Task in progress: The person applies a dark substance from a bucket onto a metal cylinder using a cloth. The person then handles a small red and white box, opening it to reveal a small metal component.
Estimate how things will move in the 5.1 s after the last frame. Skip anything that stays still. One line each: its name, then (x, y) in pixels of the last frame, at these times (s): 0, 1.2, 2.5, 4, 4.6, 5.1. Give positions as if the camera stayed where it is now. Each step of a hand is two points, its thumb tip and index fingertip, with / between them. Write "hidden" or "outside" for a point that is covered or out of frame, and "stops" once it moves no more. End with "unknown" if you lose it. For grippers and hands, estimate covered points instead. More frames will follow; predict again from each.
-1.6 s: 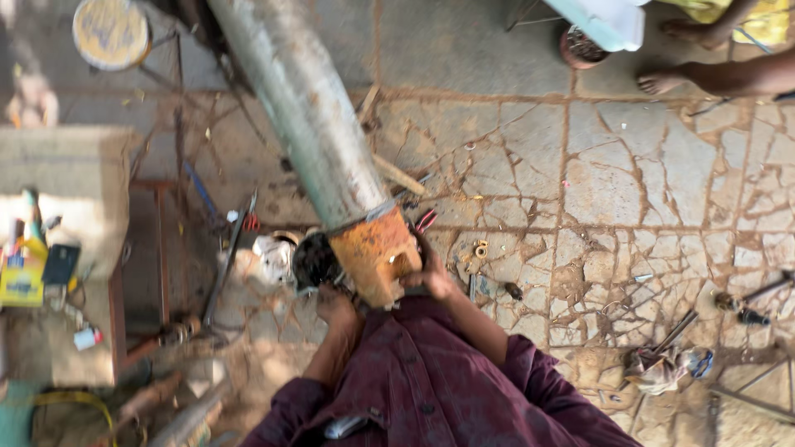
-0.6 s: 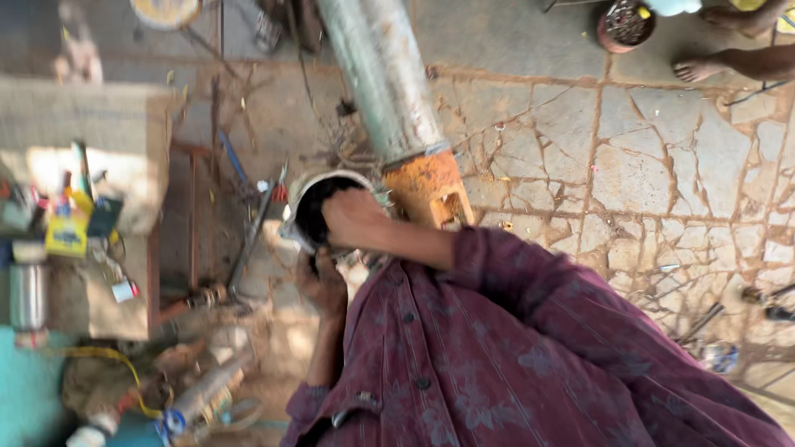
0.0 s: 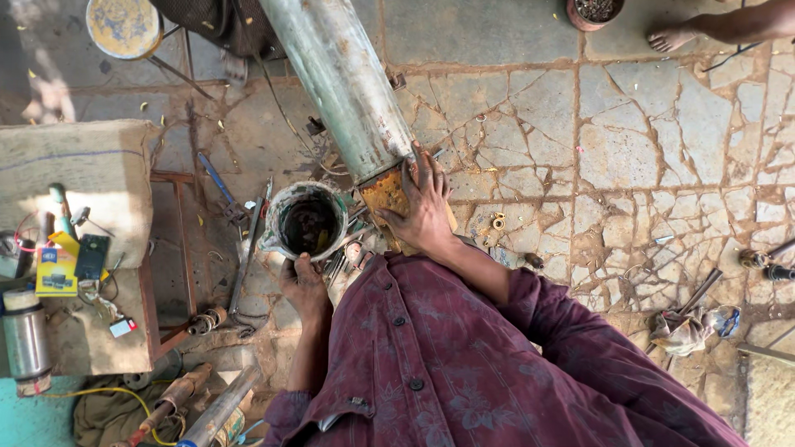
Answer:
white stained plastic mug of dark paste: (307, 221) (309, 223) (299, 221) (295, 203) (295, 202) (297, 211)
long metal cylinder with rusty orange end: (338, 77) (350, 61) (365, 37) (330, 76) stops
left hand: (301, 255)/(309, 252) (307, 252)/(311, 246) (298, 252)/(297, 243) (299, 246)/(314, 236) (306, 243)/(320, 237) (304, 246)/(314, 251)
right hand: (379, 217)/(406, 162) (417, 180)/(430, 145) (449, 177)/(428, 159) (347, 273)/(314, 253) (345, 274)/(323, 257) (404, 172)/(394, 162)

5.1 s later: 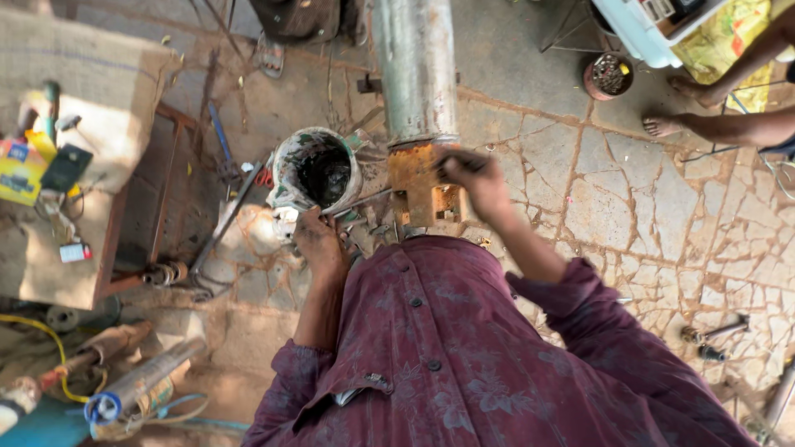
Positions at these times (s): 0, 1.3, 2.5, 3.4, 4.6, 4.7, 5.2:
white stained plastic mug of dark paste: (317, 171) (316, 191) (319, 188) (326, 182) (322, 185) stops
long metal cylinder with rusty orange end: (416, 52) (425, 50) (432, 51) (424, 55) (428, 63) (427, 60) (441, 51)
right hand: (444, 163)/(436, 151) (435, 146)/(425, 135) (463, 156)/(459, 142) (429, 181)/(430, 147) (426, 181)/(415, 158) (420, 182)/(411, 156) (401, 187)/(413, 143)

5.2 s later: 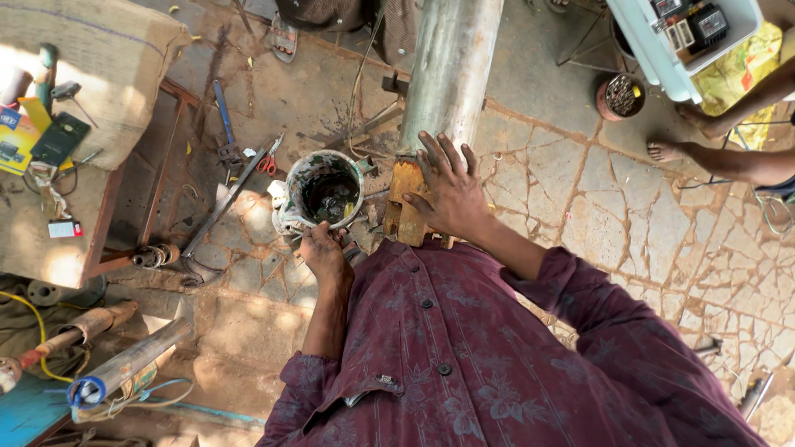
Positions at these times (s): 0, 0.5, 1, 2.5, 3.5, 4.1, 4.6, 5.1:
white stained plastic mug of dark paste: (323, 191) (324, 192) (334, 182) (356, 206) (366, 154) (345, 157) (333, 158) (363, 155)
long metal cylinder with rusty orange end: (455, 60) (448, 67) (448, 68) (414, 52) (414, 52) (419, 56) (418, 51) (435, 50)
left hand: (318, 223)/(325, 224) (319, 222)/(327, 225) (333, 206)/(343, 203) (351, 239)/(358, 238) (346, 190)/(357, 198) (334, 194)/(341, 201) (324, 195)/(330, 202) (357, 211)/(351, 213)
right hand: (405, 196)/(419, 151) (380, 198)/(410, 176) (427, 217)/(476, 170) (520, 225)/(530, 190) (408, 219)/(398, 205) (475, 164)/(468, 155) (490, 182)/(473, 158) (374, 188)/(378, 168)

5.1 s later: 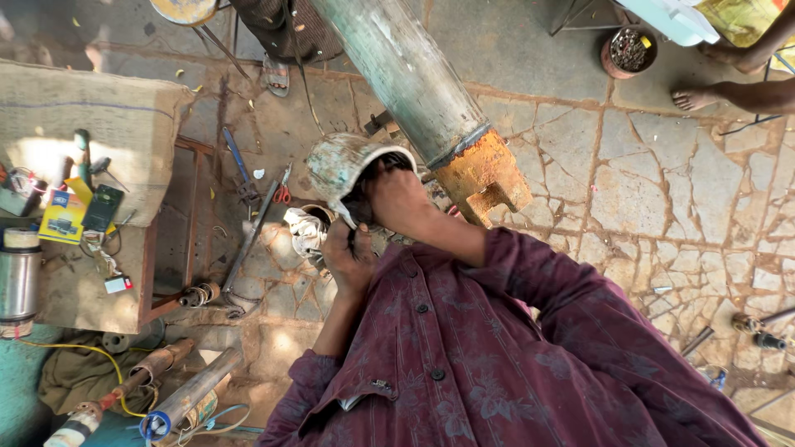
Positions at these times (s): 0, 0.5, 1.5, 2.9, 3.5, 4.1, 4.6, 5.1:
white stained plastic mug of dark paste: (358, 174) (370, 179) (361, 190) (362, 196) stops
long metal cylinder with rusty orange end: (400, 75) (400, 75) (395, 65) (392, 50) (406, 40) stops
right hand: (381, 200)/(381, 181) (362, 210)/(375, 195) (443, 190)/(441, 155) (455, 180)/(466, 141) (466, 167)/(471, 138) (467, 164)/(485, 129) (465, 163)/(492, 115) (463, 166)/(473, 130)

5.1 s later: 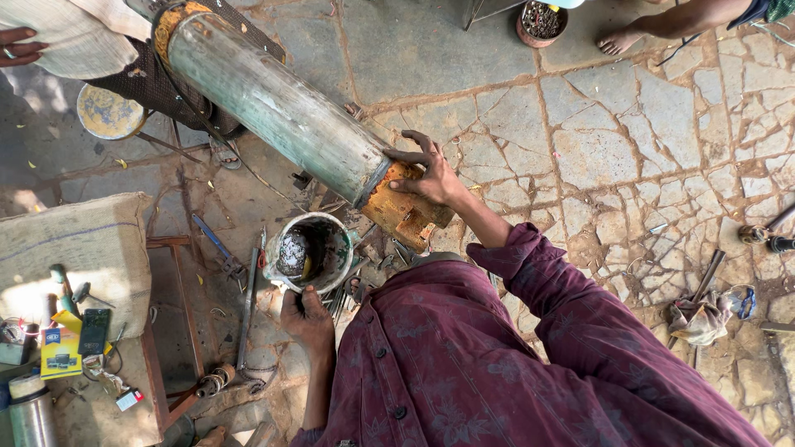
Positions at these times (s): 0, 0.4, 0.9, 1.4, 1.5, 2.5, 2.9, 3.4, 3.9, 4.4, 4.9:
long metal cylinder with rusty orange end: (278, 109) (285, 112) (283, 100) (282, 101) (282, 101) (283, 131) (306, 132) (323, 122) (334, 115) (321, 118) (315, 119)
right hand: (391, 192)/(390, 155) (390, 197)/(399, 153) (391, 200)/(404, 148) (417, 182)/(400, 160) (417, 180)/(400, 159) (388, 208)/(389, 177) (380, 223)/(387, 174) (404, 214)/(381, 181) (409, 207)/(399, 186) (389, 210)/(372, 185) (392, 204)/(371, 187)

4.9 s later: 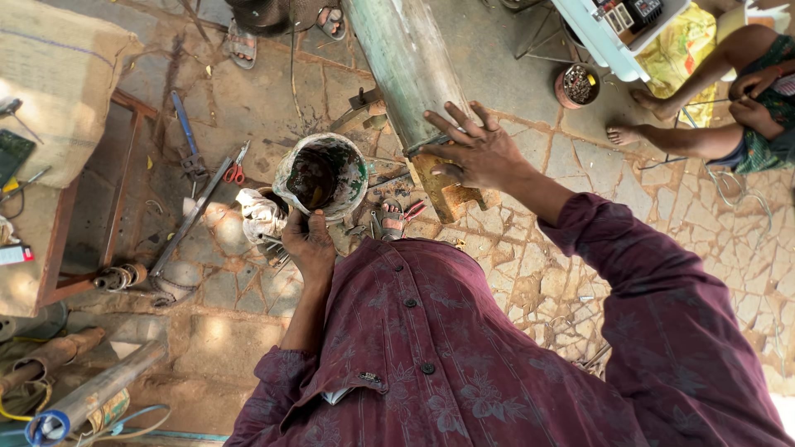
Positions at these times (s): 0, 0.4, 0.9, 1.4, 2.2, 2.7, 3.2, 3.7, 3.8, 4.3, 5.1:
white stained plastic mug of dark paste: (322, 176) (320, 174) (319, 172) (320, 173) (332, 157) (338, 165) (339, 173) (338, 173) (338, 173) (339, 174) (333, 178)
long metal cylinder with rusty orange end: (405, 60) (401, 58) (393, 54) (391, 46) (395, 53) (395, 53) (397, 56) (390, 45) (392, 45) (381, 42) (392, 56)
left hand: (318, 211)/(316, 210) (315, 210)/(312, 205) (312, 205)/(316, 209) (311, 208)/(315, 208) (331, 205)/(325, 214) (327, 209)/(327, 210) (329, 204)/(330, 202) (326, 202)/(323, 207) (326, 204)/(327, 205) (326, 206)/(328, 215) (322, 212)/(322, 219)
right hand: (435, 178)/(421, 152) (453, 174)/(441, 143) (431, 177)/(427, 144) (440, 170)/(444, 137) (381, 195)/(375, 175) (337, 198)/(349, 187) (427, 180)/(446, 145) (466, 156)/(461, 141) (480, 148)/(468, 148) (486, 147)/(465, 145) (465, 143)/(457, 136)

